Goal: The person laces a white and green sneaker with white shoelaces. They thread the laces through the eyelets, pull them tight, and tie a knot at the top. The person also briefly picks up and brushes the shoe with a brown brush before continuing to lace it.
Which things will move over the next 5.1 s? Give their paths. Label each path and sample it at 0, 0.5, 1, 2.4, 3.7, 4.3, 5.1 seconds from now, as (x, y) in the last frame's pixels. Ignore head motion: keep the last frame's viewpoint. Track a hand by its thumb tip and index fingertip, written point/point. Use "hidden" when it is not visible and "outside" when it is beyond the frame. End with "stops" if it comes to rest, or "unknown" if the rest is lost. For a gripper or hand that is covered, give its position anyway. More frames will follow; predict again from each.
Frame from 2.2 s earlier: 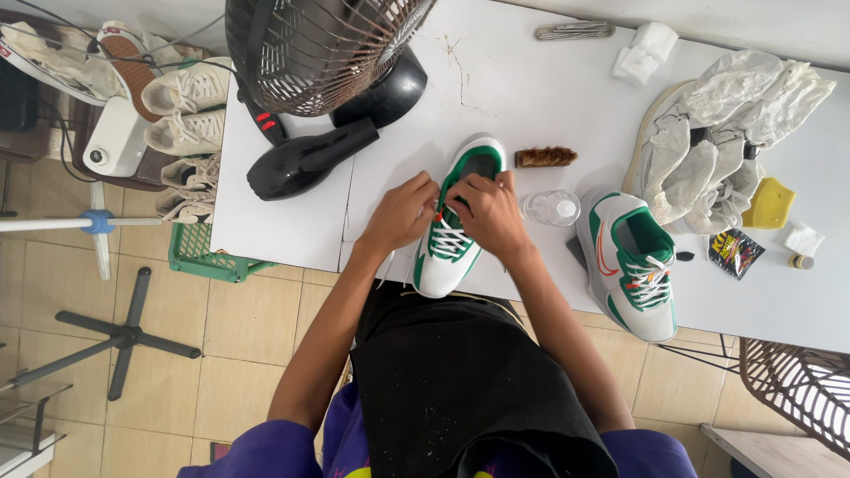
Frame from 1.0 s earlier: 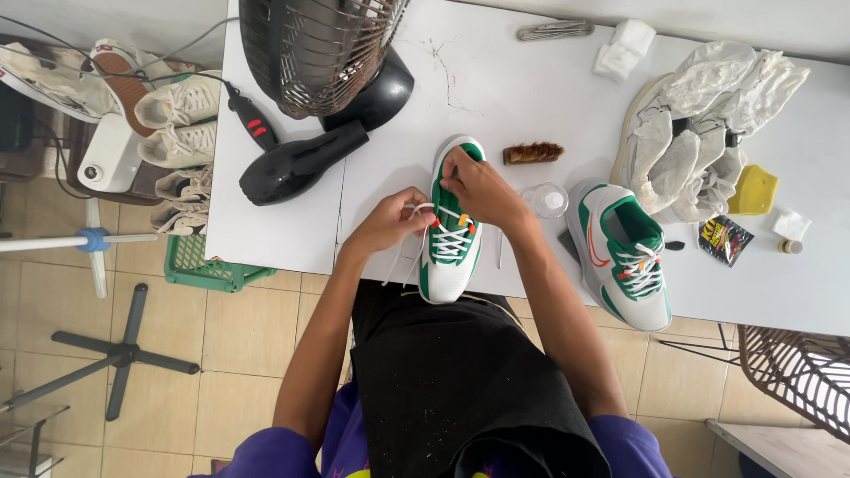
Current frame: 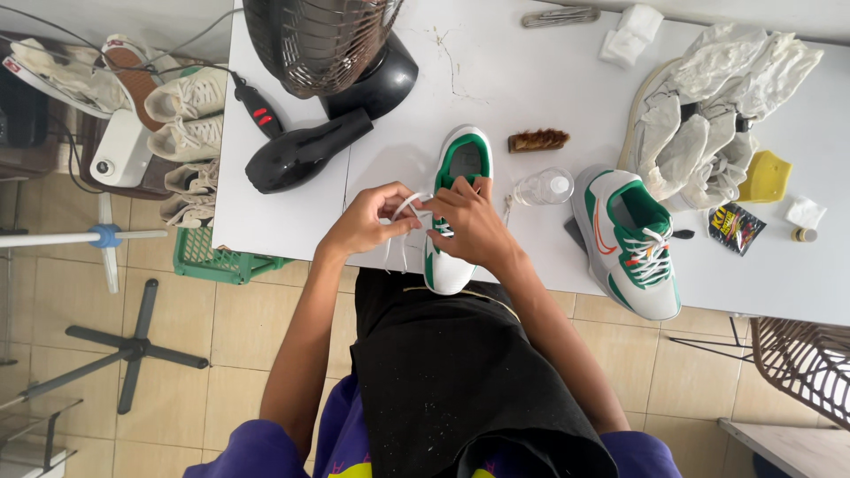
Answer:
white shoelace: (428, 212) (428, 208) (459, 224) (451, 227) (454, 230) (456, 229) (465, 214)
left hand: (418, 234)/(421, 216) (415, 203)/(414, 187) (453, 229)/(447, 235) (450, 213)/(446, 211) (469, 222)/(475, 194) (475, 200)/(481, 192) (513, 276)/(504, 271)
right hand: (434, 232)/(428, 217) (446, 212)/(440, 208) (510, 223)/(510, 223) (450, 191)/(465, 190) (472, 224)/(475, 220) (496, 241)/(509, 219) (513, 299)/(497, 299)

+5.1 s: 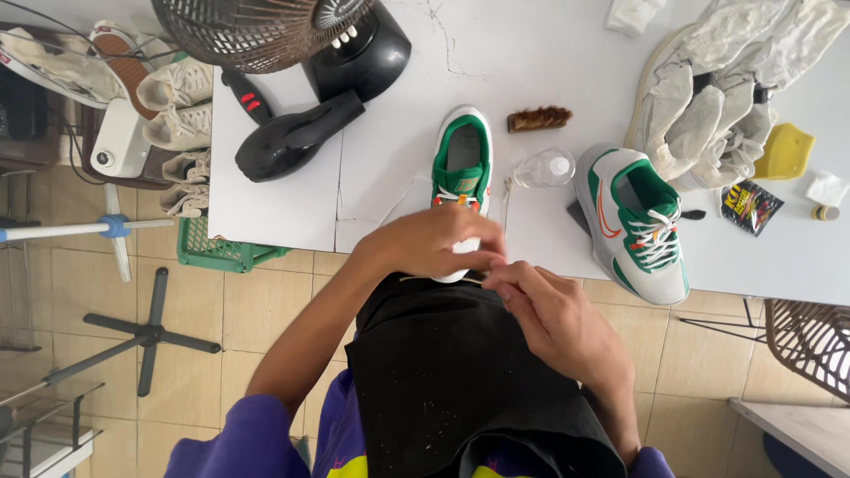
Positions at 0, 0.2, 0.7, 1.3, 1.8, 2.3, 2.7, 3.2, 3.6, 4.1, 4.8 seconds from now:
white shoelace: (454, 204) (456, 216) (454, 213) (461, 214) (454, 214) (458, 215) (459, 213) (453, 213) (453, 216) (454, 218) (452, 226)
left hand: (505, 268)/(496, 263) (444, 225)/(424, 233) (422, 218)/(410, 220) (495, 234)/(497, 207) (464, 194)/(464, 195) (477, 199)/(472, 199) (473, 192)/(477, 173) (471, 186)/(478, 172) (477, 181)/(481, 160) (447, 255)/(439, 198) (391, 234)/(382, 255)
right hand: (504, 293)/(488, 292) (514, 270)/(501, 268) (512, 230)/(506, 239) (496, 205)/(497, 199) (495, 184)/(480, 176) (485, 203)/(489, 199) (627, 222)/(627, 218) (486, 203)/(491, 206) (486, 204)/(496, 180) (458, 161)/(472, 177) (458, 168)/(472, 178)

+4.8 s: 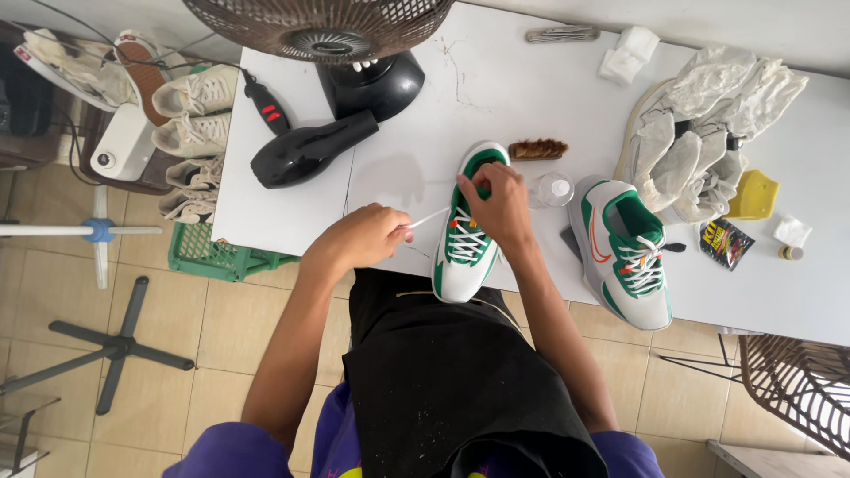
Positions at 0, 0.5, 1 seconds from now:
white shoelace: (462, 235) (469, 237) (496, 253)
left hand: (402, 240)/(392, 259) (368, 203)/(391, 217) (547, 177)/(540, 159)
right hand: (467, 185)/(480, 194) (527, 257)/(516, 248) (603, 188)/(605, 181)

